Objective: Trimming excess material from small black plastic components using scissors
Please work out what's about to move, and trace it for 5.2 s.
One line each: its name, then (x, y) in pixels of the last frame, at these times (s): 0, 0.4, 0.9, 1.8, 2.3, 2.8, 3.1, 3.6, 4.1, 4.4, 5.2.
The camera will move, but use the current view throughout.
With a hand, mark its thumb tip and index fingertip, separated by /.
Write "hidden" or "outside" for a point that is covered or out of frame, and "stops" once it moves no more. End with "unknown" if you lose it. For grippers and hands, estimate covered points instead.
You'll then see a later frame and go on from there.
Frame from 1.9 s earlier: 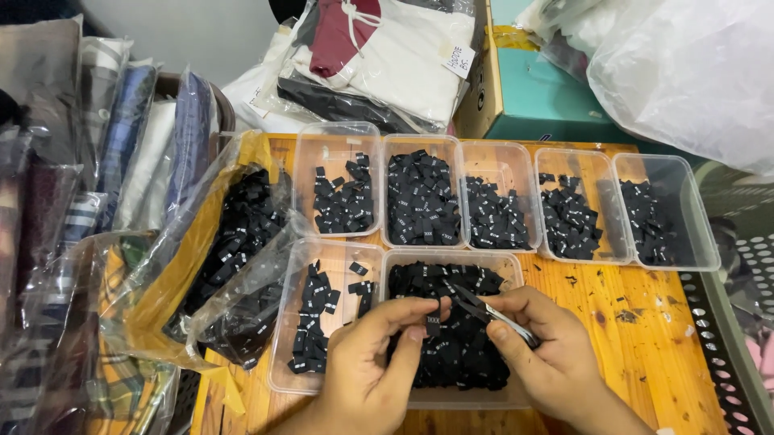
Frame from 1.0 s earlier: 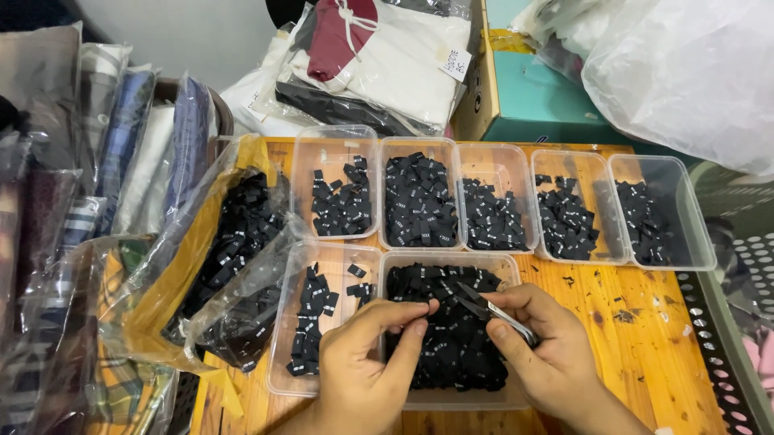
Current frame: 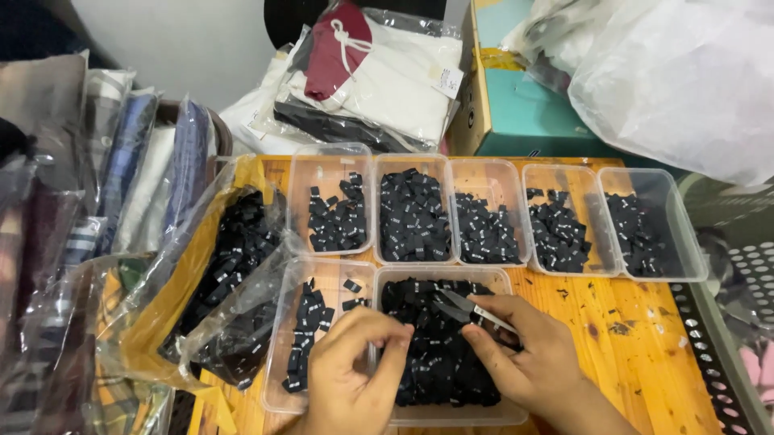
black thread snips: (476, 313) (516, 315) (539, 318) (486, 339) (457, 340) (452, 345) stops
small black XXXL size label: (408, 326) (429, 314) (452, 338) (407, 323) (407, 326) (409, 331) stops
left hand: (404, 327)/(409, 328) (427, 354)/(444, 310) (446, 381)/(468, 339) (405, 331)/(411, 311) (400, 332)/(404, 322) (405, 337)/(409, 329) (409, 341)/(410, 333) stops
right hand: (471, 330)/(476, 298) (494, 328)/(503, 312) (480, 338)/(517, 338) (493, 344)/(475, 347) (457, 358)/(448, 327) (452, 361)/(443, 338) (459, 357)/(442, 350) (461, 348)/(439, 352) (459, 356)/(438, 349) stops

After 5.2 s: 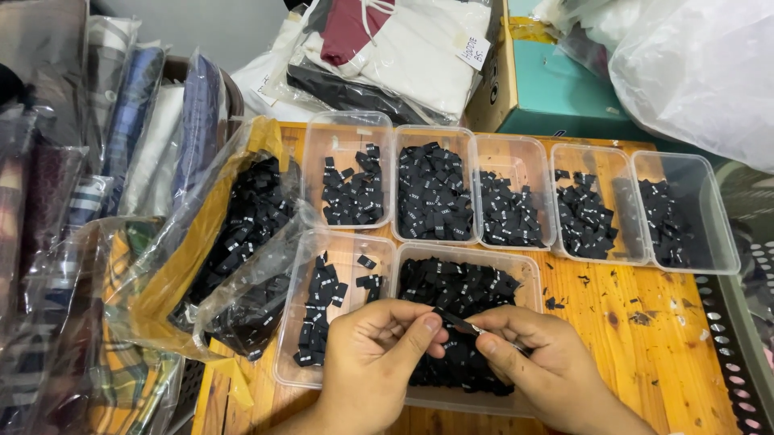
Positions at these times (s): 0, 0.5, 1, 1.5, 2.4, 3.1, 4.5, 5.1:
black thread snips: (474, 330) (476, 330) (476, 329) (476, 330) (497, 316) (491, 330) (501, 323) (526, 343)
left hand: (434, 320)/(438, 318) (435, 320)/(438, 317) (438, 323)/(441, 323) (438, 324)/(441, 324) (437, 323)/(442, 300) (441, 327)/(440, 306) (443, 333)/(425, 339) (436, 330)/(432, 336)
right hand: (479, 341)/(462, 338) (484, 342)/(466, 336) (482, 341)/(466, 338) (480, 340)/(463, 337) (507, 329)/(488, 308) (488, 339)/(470, 323) (497, 334)/(484, 311) (497, 338)/(484, 338)

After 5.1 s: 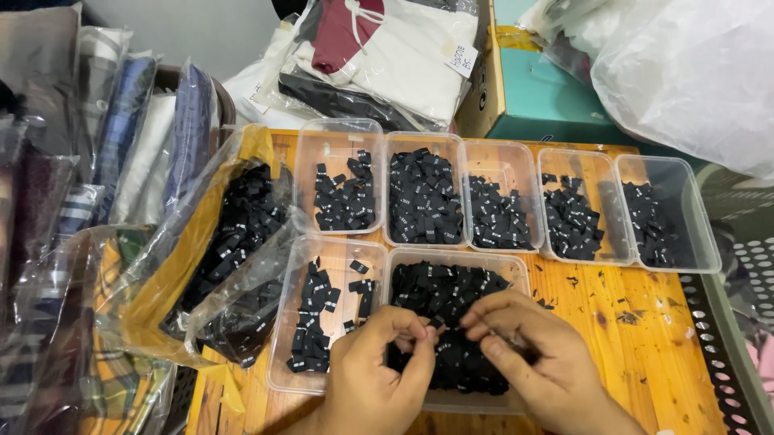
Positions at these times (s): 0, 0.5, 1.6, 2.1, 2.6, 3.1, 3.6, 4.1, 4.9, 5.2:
black thread snips: (513, 343) (500, 314) (497, 307) (483, 317) (471, 321) (525, 310) (529, 297) (536, 289) (471, 319) (526, 300)
left hand: (425, 332)/(421, 338) (430, 332)/(425, 313) (379, 307)/(394, 297) (380, 308)/(398, 300) (385, 308)/(400, 298) (423, 319)/(430, 301) (432, 326)/(440, 314) (422, 328)/(435, 324) (425, 332)/(440, 320) (434, 329)/(440, 314)
right hand: (484, 339)/(472, 339) (483, 321)/(457, 295) (479, 315)/(482, 296) (500, 323)/(500, 317) (488, 326)/(494, 325) (471, 324)/(531, 324) (470, 318)/(516, 321) (478, 312)/(528, 312) (490, 322)/(494, 324) (473, 314)/(523, 319)

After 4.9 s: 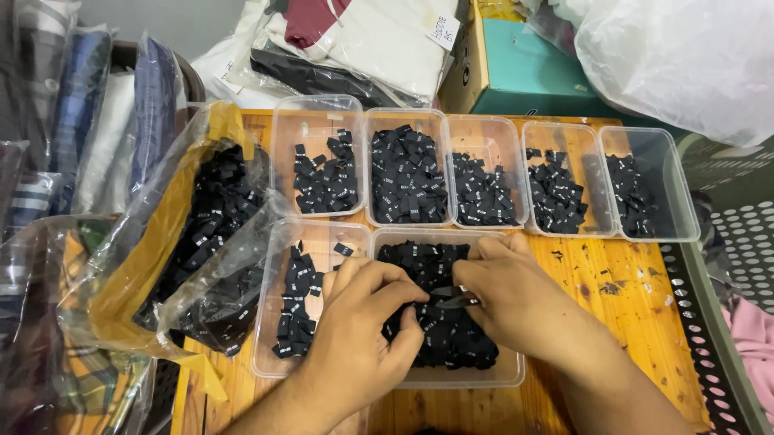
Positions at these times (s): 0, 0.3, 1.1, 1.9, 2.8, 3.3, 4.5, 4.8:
black thread snips: (457, 297) (511, 276) (505, 272) (502, 303) (503, 272) (503, 283) (471, 288) (450, 289)
small black size label: (428, 301) (431, 295) (430, 299) (431, 319) (437, 321) (429, 305) (414, 299) (410, 294)
left hand: (409, 312)/(424, 299) (418, 308)/(424, 293) (421, 303)/(420, 291) (432, 314)/(425, 321) (423, 324)/(446, 310) (419, 311)/(427, 298) (412, 306)/(411, 309) (405, 301)/(409, 291)
right hand: (476, 300)/(480, 301) (458, 292)/(507, 294) (441, 303)/(501, 295) (436, 326)/(494, 321) (446, 315)/(494, 300) (448, 303)/(471, 304) (480, 267)/(447, 277) (461, 293)/(438, 284)

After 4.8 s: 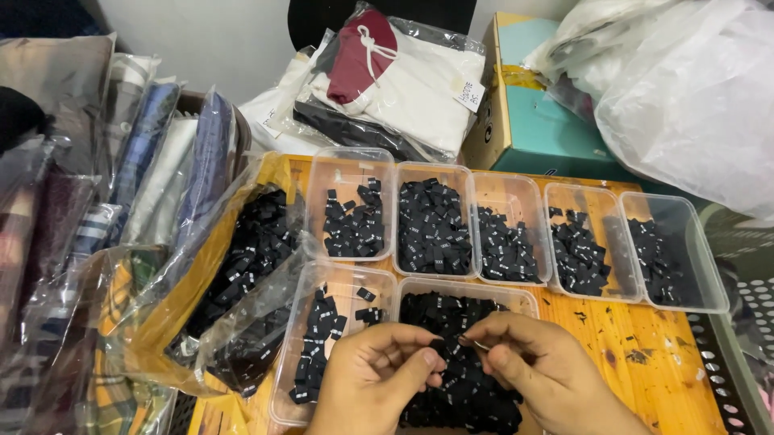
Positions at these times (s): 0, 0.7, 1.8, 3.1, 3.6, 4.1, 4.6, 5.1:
black thread snips: (480, 346) (469, 351) (472, 362) (480, 364) (479, 365) (480, 365) (476, 343) (494, 333)
left hand: (435, 354)/(438, 344) (425, 351)/(429, 344) (427, 355)/(429, 361) (434, 358)/(436, 358) (439, 364)/(440, 367) (440, 362)/(440, 371) (433, 356)/(433, 323) (426, 361)/(445, 336)
right hand: (493, 351)/(466, 338) (470, 361)/(454, 347) (464, 370)/(450, 348) (469, 372)/(458, 347) (465, 378)/(456, 349) (465, 375)/(457, 349) (480, 352)/(468, 332) (499, 339)/(480, 322)

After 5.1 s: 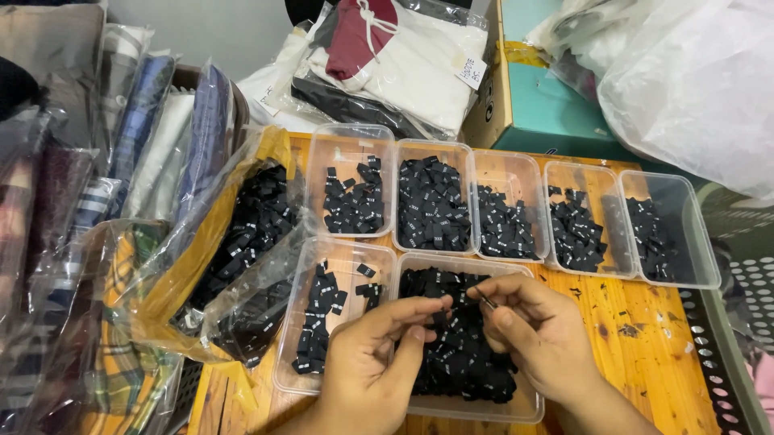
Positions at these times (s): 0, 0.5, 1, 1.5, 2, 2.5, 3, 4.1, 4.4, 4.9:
black thread snips: (490, 303) (507, 311) (497, 327) (502, 315) (461, 332) (454, 334) (453, 333) (451, 333) (456, 326) (500, 326)
small black size label: (440, 315) (455, 325) (443, 332) (445, 328) (437, 324) (434, 325) (435, 325) (435, 326) (439, 328) (457, 340)
left hand: (424, 328)/(442, 304) (436, 342)/(459, 307) (444, 345)/(452, 297) (442, 335)/(435, 327) (431, 332)/(417, 327) (430, 331)/(414, 328) (432, 333)/(419, 331) (432, 336)/(416, 333) (434, 336)/(420, 333) (453, 346)/(446, 315)
right hand: (495, 308)/(477, 293) (473, 327)/(472, 325) (463, 344)/(463, 349) (477, 325)/(462, 320) (469, 346)/(453, 356) (458, 352)/(448, 354) (460, 351)/(450, 355) (460, 350)/(447, 354) (468, 340)/(454, 350) (465, 340)/(466, 338)

